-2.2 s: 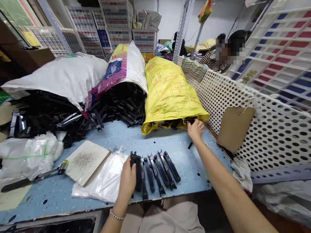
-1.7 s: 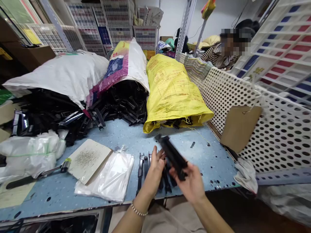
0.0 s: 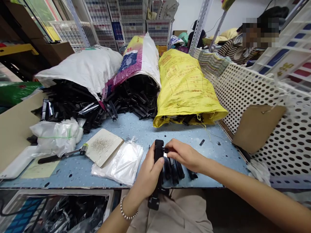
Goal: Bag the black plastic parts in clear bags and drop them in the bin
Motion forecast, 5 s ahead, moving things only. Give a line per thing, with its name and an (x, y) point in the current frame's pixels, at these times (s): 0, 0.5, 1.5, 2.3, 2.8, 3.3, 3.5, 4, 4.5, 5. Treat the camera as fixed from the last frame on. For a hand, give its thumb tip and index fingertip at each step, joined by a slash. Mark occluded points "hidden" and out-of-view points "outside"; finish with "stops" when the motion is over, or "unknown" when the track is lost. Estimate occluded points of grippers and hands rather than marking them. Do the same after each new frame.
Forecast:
black plastic part: (156, 173) (154, 174) (155, 168) (150, 163) (159, 157) stops
black plastic part: hidden hidden hidden (182, 120) (146, 159) (153, 152) (152, 153) (147, 151) (147, 149) (134, 144)
clear plastic bag: hidden hidden hidden hidden hidden (128, 157) (124, 161) (128, 162) (127, 161) (124, 167)
left hand: (161, 159)/(156, 142) (159, 156)/(161, 148) (156, 155)/(153, 143) (145, 153)/(144, 145) (140, 150)/(139, 146) (132, 166)/(132, 160) (136, 182)/(138, 182) (127, 162)/(126, 167) (126, 161)/(122, 167) (127, 163)/(123, 167)
right hand: (168, 153)/(167, 153) (167, 158)/(168, 157) (164, 156)/(164, 164) (179, 126)/(178, 121) (152, 173)/(153, 154) (155, 164)/(154, 154) (155, 163)/(153, 157) (149, 162)/(147, 160) (150, 158)/(146, 158) (139, 151)/(133, 152)

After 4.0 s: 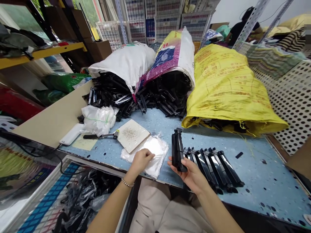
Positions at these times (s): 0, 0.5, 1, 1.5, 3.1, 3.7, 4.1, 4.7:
black plastic part: (191, 157) (191, 157) (191, 157) (191, 157) (189, 165) (178, 162) (175, 148) (168, 140)
black plastic part: (178, 150) (177, 148) (165, 140) (164, 136) hidden hidden hidden hidden
right hand: (180, 161)/(176, 158) (179, 157)/(175, 156) (169, 148)/(163, 147) (166, 144)/(163, 143) (184, 178)/(183, 173) (186, 169)/(184, 160) (177, 156)/(175, 155) (169, 148)/(169, 149)

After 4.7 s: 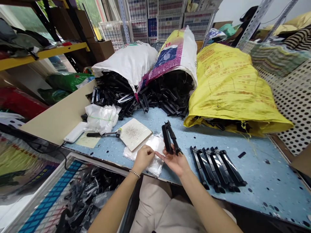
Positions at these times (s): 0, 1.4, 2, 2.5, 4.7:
black plastic part: (202, 167) (194, 167) (182, 154) (176, 145) hidden
black plastic part: (217, 170) (217, 170) (217, 170) (217, 170) (206, 171)
left hand: (152, 153)/(153, 156) (132, 193)/(130, 204) (155, 152)/(153, 157) (156, 155)/(153, 158) unknown
right hand: (171, 146)/(171, 148) (202, 173)/(200, 165) (184, 160)/(181, 161) (176, 151)/(175, 151) (214, 178)/(211, 169)

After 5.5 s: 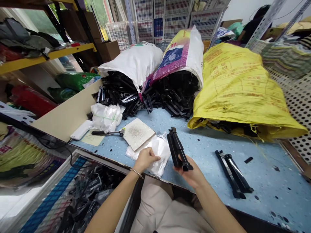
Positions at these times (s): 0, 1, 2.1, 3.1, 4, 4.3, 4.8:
black plastic part: (178, 150) (176, 143) (160, 164) hidden hidden hidden hidden
black plastic part: (234, 173) (234, 173) (234, 173) (223, 170) (174, 139) stops
left hand: (159, 159)/(153, 159) (158, 159)/(153, 155) (158, 185)/(173, 167) unknown
right hand: (179, 156)/(178, 157) (177, 149)/(177, 151) (165, 169)/(164, 169) (227, 180)/(225, 177) (176, 150)/(174, 151) (176, 149)/(175, 150) (175, 148)/(174, 148)

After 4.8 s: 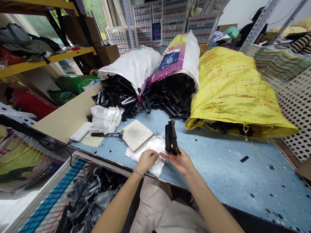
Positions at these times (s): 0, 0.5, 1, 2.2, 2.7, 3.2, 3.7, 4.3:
black plastic part: (171, 137) (172, 145) (162, 160) hidden hidden hidden hidden hidden
black plastic part: hidden hidden hidden hidden hidden (218, 116) (206, 150) (218, 182)
left hand: (158, 155)/(157, 159) (146, 157)/(154, 150) (151, 172)/(162, 154) unknown
right hand: (173, 148)/(172, 148) (172, 155)/(169, 154) (170, 168)/(162, 169) (179, 172)/(175, 170) unknown

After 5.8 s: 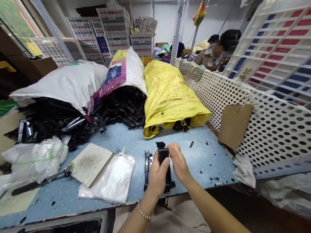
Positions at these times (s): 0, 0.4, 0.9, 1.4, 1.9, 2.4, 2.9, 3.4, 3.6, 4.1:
black plastic part: (164, 165) (149, 168) (150, 171) (145, 165) stops
black plastic part: hidden (185, 124) (191, 127) (168, 172) (154, 180) (149, 180) (154, 190) (148, 188) (148, 193) (142, 191)
left hand: (167, 159)/(166, 154) (149, 153)/(148, 153) (146, 161)/(141, 154) (172, 166)/(164, 152) (160, 168)/(153, 153) (159, 170)/(151, 152) (159, 174)/(160, 171) (159, 176)/(161, 172) (160, 180)/(161, 177) (154, 176)/(156, 171)
right hand: (173, 149)/(169, 156) (159, 189)/(154, 180) (192, 129)/(191, 127) (178, 164)/(175, 155) (164, 162)/(161, 158) (161, 160)/(162, 165) (158, 173)/(164, 172) (166, 173)/(172, 171) (166, 178)/(173, 176) (163, 172)/(163, 172)

